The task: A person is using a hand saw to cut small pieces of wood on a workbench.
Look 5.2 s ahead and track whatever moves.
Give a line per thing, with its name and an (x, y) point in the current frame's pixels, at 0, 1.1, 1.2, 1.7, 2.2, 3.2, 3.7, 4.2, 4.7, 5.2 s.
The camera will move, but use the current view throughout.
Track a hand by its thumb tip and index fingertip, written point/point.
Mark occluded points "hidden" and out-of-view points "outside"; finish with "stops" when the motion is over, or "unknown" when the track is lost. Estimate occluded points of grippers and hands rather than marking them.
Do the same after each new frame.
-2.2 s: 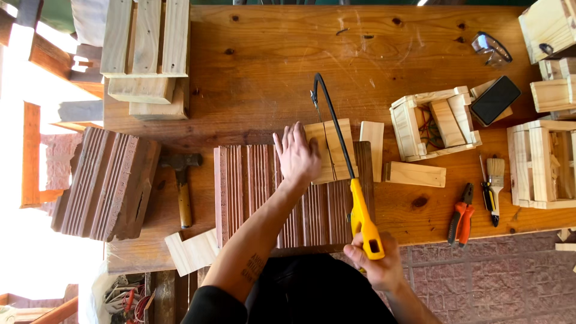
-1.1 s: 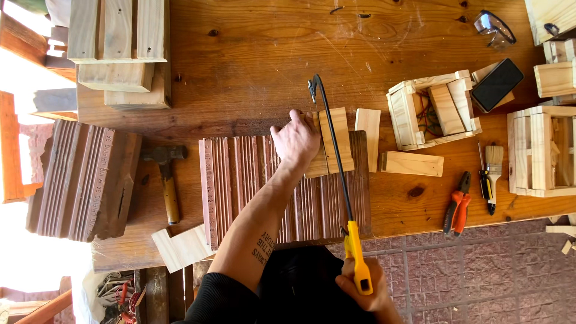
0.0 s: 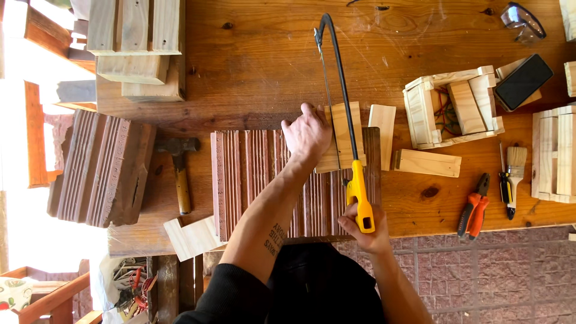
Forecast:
hacksaw with yellow handle: (352, 137) (355, 142) (359, 147) (360, 196) (362, 157) (402, 193) (452, 220) (390, 207) (346, 210) (339, 259)
pine board with saw cuts: (338, 137) (338, 137) (339, 140) (339, 144) (341, 144) (344, 147) (338, 146) (300, 166) (312, 191) (327, 204)
left hand: (323, 106)/(316, 115) (322, 106)/(319, 117) (324, 108)/(320, 119) (320, 107)/(321, 124) (323, 111)/(322, 126) (322, 127)/(320, 120) (324, 122)/(313, 112) (269, 134)/(270, 134) (291, 150)/(282, 173) (329, 174)/(321, 184)
right hand: (339, 223)/(347, 232) (337, 226)/(348, 235) (336, 231)/(346, 240) (342, 280)/(351, 285) (364, 235)/(355, 230) (390, 275)/(389, 287) outside/(421, 316) (385, 271)/(396, 276) (336, 266)/(345, 250) (343, 182)/(333, 179)

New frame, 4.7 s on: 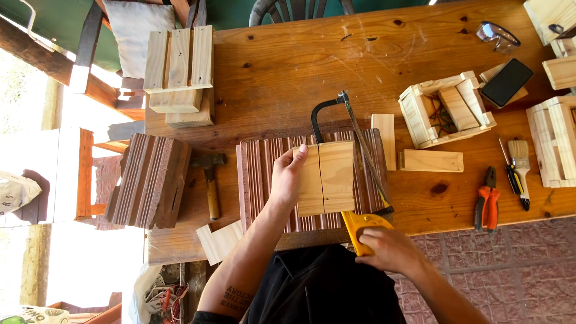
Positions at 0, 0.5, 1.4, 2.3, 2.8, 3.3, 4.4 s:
hacksaw with yellow handle: (355, 193) (342, 195) stops
pine board with saw cuts: (324, 178) (339, 192) (325, 168) (343, 166) (343, 165) (359, 158) (355, 172)
small square wood piece: hidden hidden (283, 127) (323, 175) (340, 195) stops
left hand: (304, 146)/(299, 166) (337, 164)/(331, 174) (297, 118)/(294, 126) (309, 160)/(303, 157) (332, 177)/(318, 179) (343, 177)/(337, 171) (322, 179)/(322, 173)
right hand: (355, 262)/(363, 248) (349, 170)/(342, 175) (319, 130)/(324, 150) (351, 144)/(353, 157) (355, 147)/(351, 163) (379, 146)/(355, 154) (377, 182)/(367, 178)

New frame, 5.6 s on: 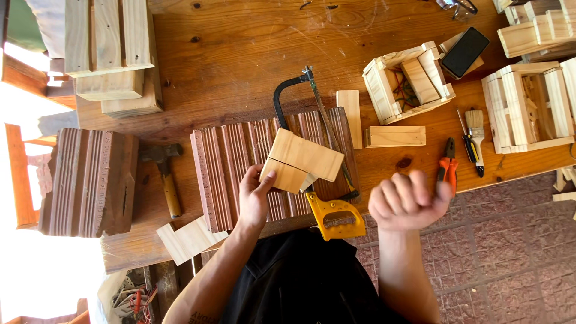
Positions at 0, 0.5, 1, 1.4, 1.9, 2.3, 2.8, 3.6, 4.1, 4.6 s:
pine board with saw cuts: (303, 161) (317, 184) (318, 170) (320, 160) (279, 129) (236, 134) (244, 140) (233, 137) (266, 144) (283, 147)
small square wood piece: hidden hidden hidden hidden hidden hidden hidden hidden (186, 151) (183, 139)
left hand: (271, 171)/(272, 168) (302, 170)/(303, 170) (311, 167)/(304, 171) (316, 155)/(307, 157) (258, 118)/(249, 114) (206, 107)/(208, 117) (220, 97)/(220, 116) (190, 70)/(188, 84) (216, 121)/(214, 131) (271, 135)/(273, 145)
right hand: (441, 187)/(421, 201) (316, 175)/(328, 191) (312, 144)/(309, 171) (323, 130)/(315, 152) (269, 108)/(283, 125) (226, 115)/(236, 102) (233, 127)/(227, 114) (223, 107)/(226, 94) (242, 108)/(254, 111) (275, 101)/(284, 100)

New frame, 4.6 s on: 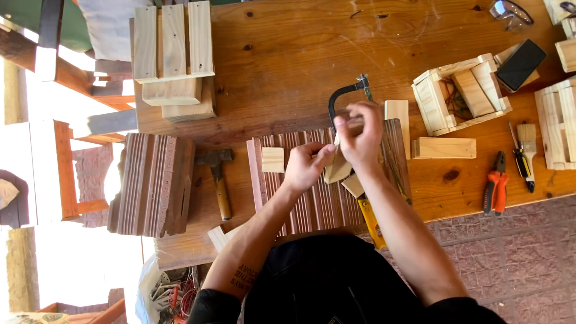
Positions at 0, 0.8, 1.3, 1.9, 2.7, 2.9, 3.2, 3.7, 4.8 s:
hacksaw with yellow handle: (367, 176) (367, 176) (367, 176) (367, 176) (366, 165) (366, 165) (387, 178) (417, 177) (352, 172)
pine board with saw cuts: (339, 160) (332, 171) (330, 174) (331, 173) (323, 153) (326, 158) (327, 162) (317, 166) (323, 157)
left hand: (333, 149)/(331, 158) (308, 147)/(312, 163) (302, 144)/(312, 166) (303, 143)/(312, 162) (305, 158)/(297, 159) (301, 159)/(325, 137) (313, 175)/(327, 140) (313, 166)/(296, 159) (318, 140)/(307, 122)
right hand: (339, 116)/(348, 115) (339, 155)/(336, 150) (316, 167)/(321, 158) (322, 158)/(325, 151) (387, 257)/(389, 237) (382, 251)/(382, 234) (416, 253)/(412, 239) (454, 240)/(468, 242) (374, 236)/(376, 239)

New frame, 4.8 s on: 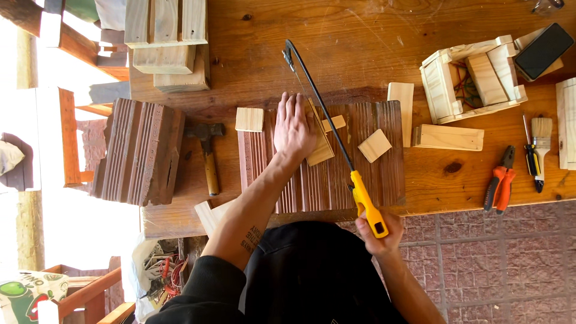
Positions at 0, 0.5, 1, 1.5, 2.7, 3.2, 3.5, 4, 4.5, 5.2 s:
hacksaw with yellow handle: (343, 151) (352, 148) (365, 152) (368, 142) (356, 74) (371, 132) (361, 91) (361, 87) (359, 110) (360, 96)
pine board with saw cuts: (315, 135) (315, 130) (323, 114) (328, 111) (332, 112) (331, 113) (332, 112) (334, 112) stops
left hand: (311, 116)/(301, 97) (312, 109)/(305, 93) (320, 91)/(298, 77) (324, 69)/(313, 85) (331, 74)/(316, 87) (326, 70)/(316, 89) (327, 69)/(314, 89) (329, 72)/(319, 90) (331, 76)/(319, 89) (332, 77)/(320, 93)
right hand: (359, 219)/(361, 222) (360, 226)/(360, 233) (370, 232)/(371, 236) (363, 222)/(369, 239) (354, 139)/(364, 154) (369, 206)/(370, 205) (363, 160)/(360, 166) (376, 155)/(363, 156) (353, 184)/(358, 195) (349, 174)/(351, 185)

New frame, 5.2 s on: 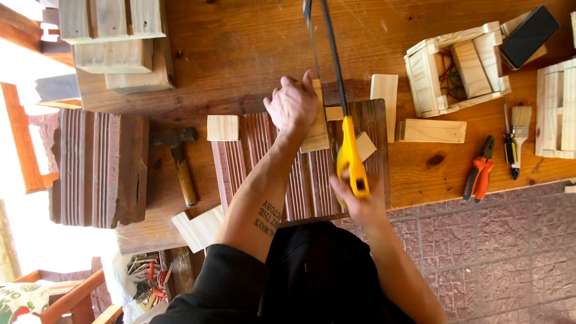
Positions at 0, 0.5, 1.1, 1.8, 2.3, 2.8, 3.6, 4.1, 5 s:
hacksaw with yellow handle: (343, 101) (351, 114) (366, 152) (355, 123) (366, 166) (352, 138) (354, 143) (349, 167) (392, 169)
pine board with saw cuts: (314, 117) (315, 118) (317, 116) (316, 114) (314, 113) (314, 111) (315, 114) (313, 112) (320, 96)
left hand: (311, 74)/(298, 90) (308, 71)/(296, 85) (309, 70)/(296, 85) (306, 70)/(297, 88) (308, 71)/(297, 86) (308, 69)/(299, 87) (308, 71)/(297, 85) (302, 67)/(296, 87) (328, 69)/(309, 70)
right hand: (334, 187)/(336, 198) (336, 186)/(348, 210) (360, 230)/(369, 248) (350, 199)/(354, 202) (364, 255)/(362, 253) (344, 212)/(357, 229) (347, 227)/(351, 239) (348, 247)/(356, 258) (385, 276)/(385, 277)

